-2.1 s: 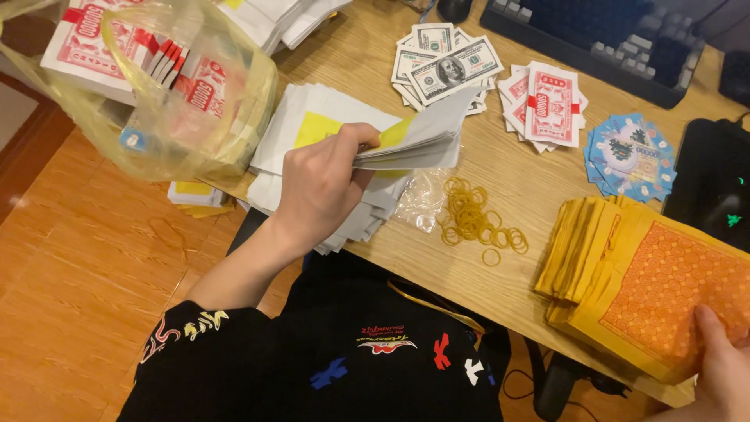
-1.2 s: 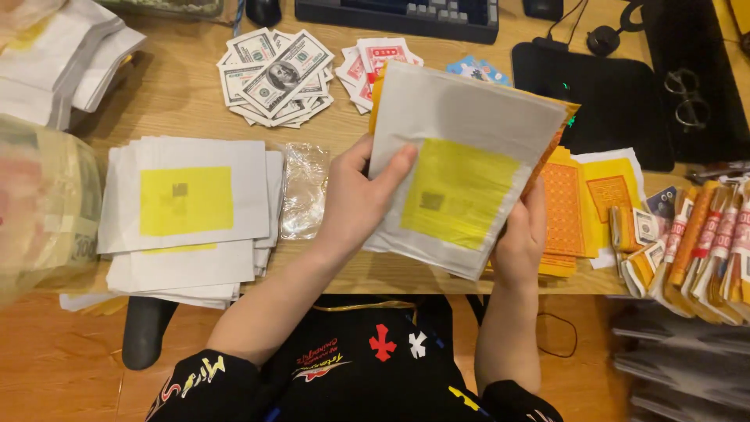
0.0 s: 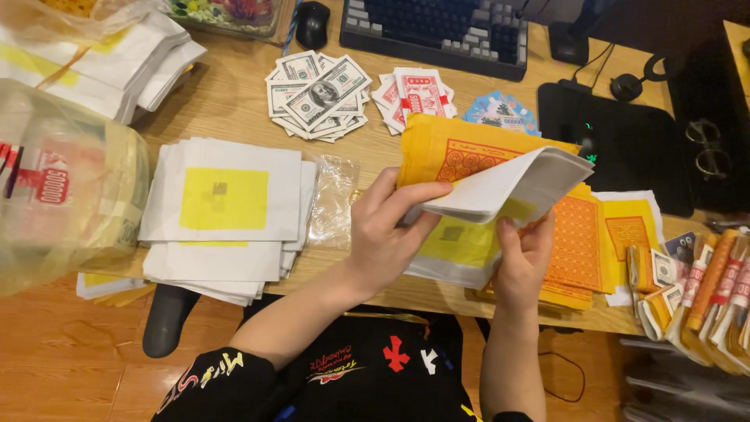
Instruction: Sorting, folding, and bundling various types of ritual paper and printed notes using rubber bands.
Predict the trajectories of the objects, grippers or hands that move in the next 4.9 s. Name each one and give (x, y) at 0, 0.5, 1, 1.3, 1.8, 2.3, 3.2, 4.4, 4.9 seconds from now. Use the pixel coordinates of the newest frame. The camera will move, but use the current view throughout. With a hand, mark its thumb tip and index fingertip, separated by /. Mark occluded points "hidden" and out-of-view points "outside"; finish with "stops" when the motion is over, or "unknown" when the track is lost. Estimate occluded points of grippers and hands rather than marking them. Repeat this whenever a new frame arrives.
white joss paper sheets with yellow square: (492, 211) (496, 216) (490, 218) (483, 212) (480, 237) (492, 231) (414, 267) hidden hidden
orange patterned joss paper sheets: (475, 155) (471, 164) (479, 160) (490, 141) (512, 190) (511, 171) (458, 234) (385, 242) (342, 201)
blue ritual banknotes: (500, 114) (500, 114) (500, 114) (500, 114) (500, 114) (500, 114) (500, 114) (500, 114) (493, 130)
left hand: (440, 200)/(445, 190) (443, 207)/(448, 198) (442, 205)/(419, 167) (436, 193)/(441, 188) (475, 224)/(485, 187) (412, 213)/(397, 196) (376, 216)/(391, 216) (379, 238)/(391, 231) (341, 187)/(353, 184)
right hand: (506, 220)/(529, 193) (506, 225)/(529, 196) (508, 225)/(537, 191) (507, 227)/(538, 189) (502, 259)/(504, 226) (549, 210)/(551, 186) (542, 237)/(530, 233) (509, 119)/(495, 120) (508, 154)/(502, 129)

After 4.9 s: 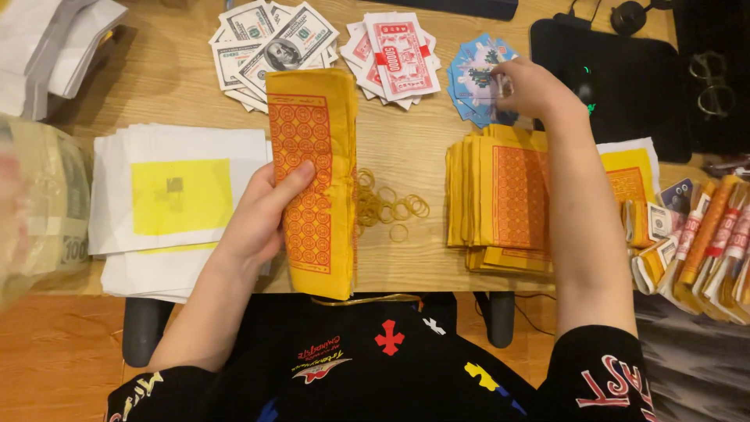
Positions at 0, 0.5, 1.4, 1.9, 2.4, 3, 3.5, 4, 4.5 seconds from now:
orange patterned joss paper sheets: (314, 185) (327, 189) (343, 188) (208, 136) (172, 135) (198, 126) (236, 138) (246, 142) (299, 161)
blue ritual banknotes: (483, 80) (485, 70) (319, 196) (192, 138) (118, 125) (161, 120) (211, 145) (214, 141) (241, 103)
imitation 100-dollar notes: (287, 50) (287, 50) (287, 50) (287, 50) (277, 59) (244, 41) (256, 88) hidden hidden
red and white ritual banknotes: (401, 54) (401, 54) (401, 54) (401, 54) (401, 54) (401, 54) (401, 54) (402, 38) (324, 166)
left hand: (310, 170)/(325, 163) (323, 176)/(337, 170) (340, 165)/(351, 165) (213, 143)/(209, 118) (160, 140)/(166, 112) (193, 133)/(187, 106) (229, 150)/(221, 116) (240, 146)/(237, 116) (280, 152)/(282, 124)
right hand: (499, 106)/(492, 75) (504, 87)/(496, 76) (354, 198)/(331, 198) (344, 118)/(314, 96) (315, 73)/(270, 36) (277, 56)/(258, 29) (292, 113)/(270, 97) (393, 68)/(403, 46) (344, 194)/(306, 175)

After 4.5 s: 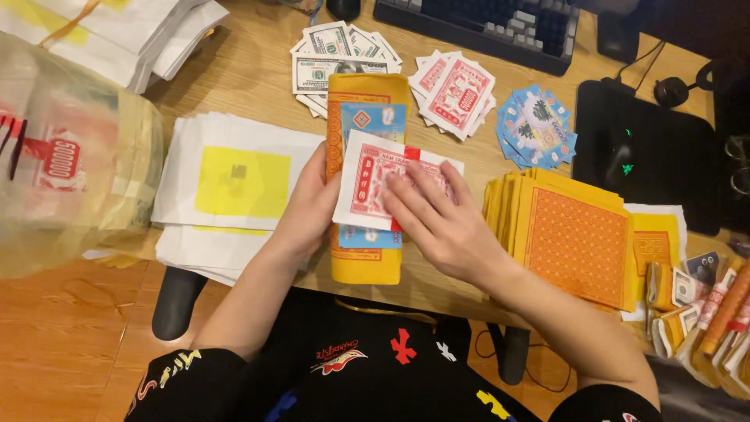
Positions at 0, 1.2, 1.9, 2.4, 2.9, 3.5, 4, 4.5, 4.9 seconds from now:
orange patterned joss paper sheets: (366, 176) (402, 221) (424, 206) (392, 212) (379, 201) (400, 214) (423, 238) (418, 224) (454, 199)
blue ritual banknotes: (373, 123) (410, 178) (428, 196) (403, 175) (387, 163) (411, 172) (437, 205) (430, 181) (461, 197)
red and white ritual banknotes: (396, 185) (408, 231) (422, 233) (404, 221) (393, 213) (406, 223) (422, 247) (421, 231) (447, 228)
yellow rubber band: hidden hidden hidden hidden (415, 215) (432, 210) (460, 225) hidden hidden
left hand: (352, 165)/(356, 141) (397, 203)/(404, 181) (412, 221)/(405, 198) (389, 196)/(389, 175) (376, 182)/(381, 164) (393, 191)/(403, 175) (425, 221)/(432, 215) (414, 205)/(423, 199) (436, 214)/(431, 185)
right hand: (409, 213)/(381, 190) (445, 286)/(439, 238) (429, 220)/(436, 207) (446, 214)/(432, 193) (419, 213)/(420, 211) (433, 212)/(433, 209) (443, 217)/(438, 207) (494, 229)/(479, 196) (453, 211)/(470, 184)

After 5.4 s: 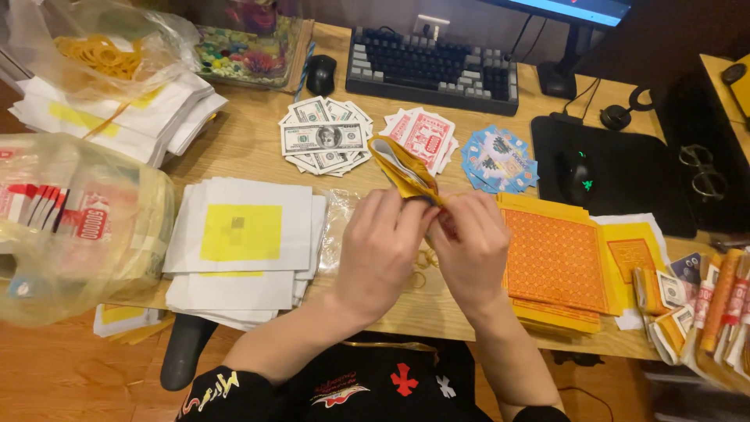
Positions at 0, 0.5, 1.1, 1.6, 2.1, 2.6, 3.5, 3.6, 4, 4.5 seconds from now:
orange patterned joss paper sheets: (405, 173) (423, 195) (494, 232) (450, 202) (428, 208) (441, 190) (453, 229) (456, 231) (476, 214) (438, 190)
blue ritual banknotes: hidden hidden hidden (458, 187) (433, 159) (447, 164) (470, 220) (467, 221) (493, 191) (442, 178)
red and white ritual banknotes: hidden hidden hidden (436, 223) (424, 217) (437, 206) (440, 254) (443, 255) (463, 233) (458, 217)
yellow rubber band: hidden hidden hidden hidden (426, 215) (439, 205) hidden hidden hidden (450, 223)
left hand: (434, 207)/(420, 210) (459, 260)/(461, 264) (377, 188)/(395, 201) (436, 198)/(435, 178) (423, 163)/(432, 168) (426, 175)/(420, 158) (448, 237)/(423, 226) (449, 241)/(426, 227) (453, 244)/(440, 239) (441, 246)/(438, 222)
right hand: (441, 201)/(438, 204) (447, 212)/(450, 212) (500, 244)/(511, 240) (462, 205)/(472, 197) (444, 220)/(451, 213) (468, 211)/(461, 185) (468, 218)/(465, 224) (477, 213)/(472, 222) (485, 216)/(478, 217) (468, 265)/(475, 249)

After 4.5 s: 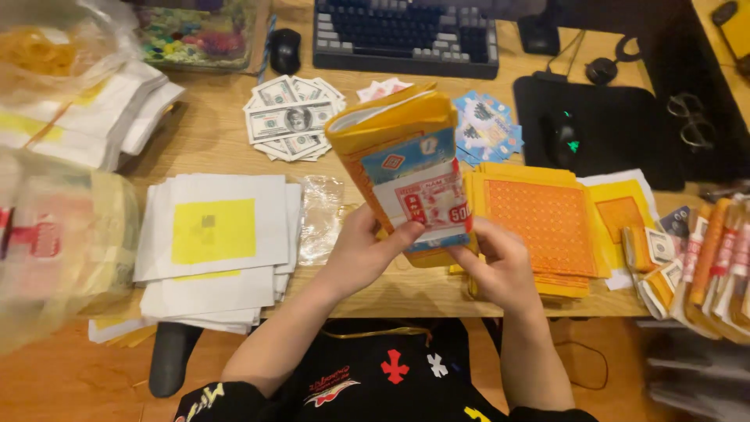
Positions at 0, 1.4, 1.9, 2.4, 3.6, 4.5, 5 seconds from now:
orange patterned joss paper sheets: (404, 176) outside outside outside hidden hidden hidden
blue ritual banknotes: (408, 162) outside outside outside hidden hidden hidden
red and white ritual banknotes: (428, 204) outside outside outside hidden hidden hidden
white joss paper sheets with yellow square: (213, 227) (213, 227) (213, 227) (213, 227) (242, 230) (477, 211) (469, 186)
orange patterned joss paper sheets: (537, 226) (537, 226) (537, 226) (537, 226) (543, 210) (559, 140) (396, 118)
right hand: (450, 248)/(455, 230) outside outside (544, 284)/(538, 256) (553, 257)/(538, 236) (624, 188)/(580, 187) (533, 205)/(536, 167)

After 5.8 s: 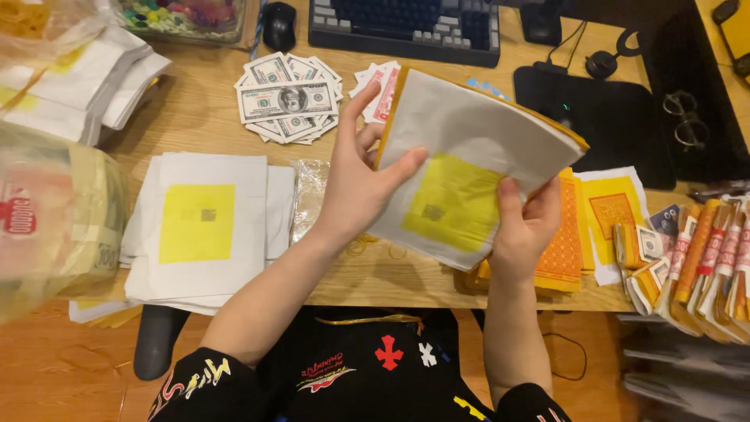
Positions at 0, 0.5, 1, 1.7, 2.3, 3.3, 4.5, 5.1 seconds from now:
white joss paper sheets with yellow square: (469, 173) (472, 220) (471, 191) (396, 188) (349, 185) hidden hidden hidden
orange patterned joss paper sheets: (516, 108) (480, 188) (501, 134) (457, 244) (314, 202) (216, 161) (333, 199) (327, 196)
imitation 100-dollar notes: (287, 100) (287, 100) (287, 100) (287, 100) (287, 100) (267, 38) (333, 195) (325, 193)
left hand: (423, 157)/(385, 92) (443, 204)/(453, 190) (390, 187)/(398, 158) (354, 231)/(402, 197) (299, 183)/(308, 184) (191, 156)/(204, 154) (322, 194)/(327, 168) (314, 193)/(322, 168)
right hand: (503, 180)/(538, 152) (510, 233)/(510, 188) (542, 174)/(541, 155) (517, 198)/(497, 193) (400, 107)/(389, 102) (298, 61)/(281, 49) (479, 124)/(485, 116) (489, 119)/(493, 104)

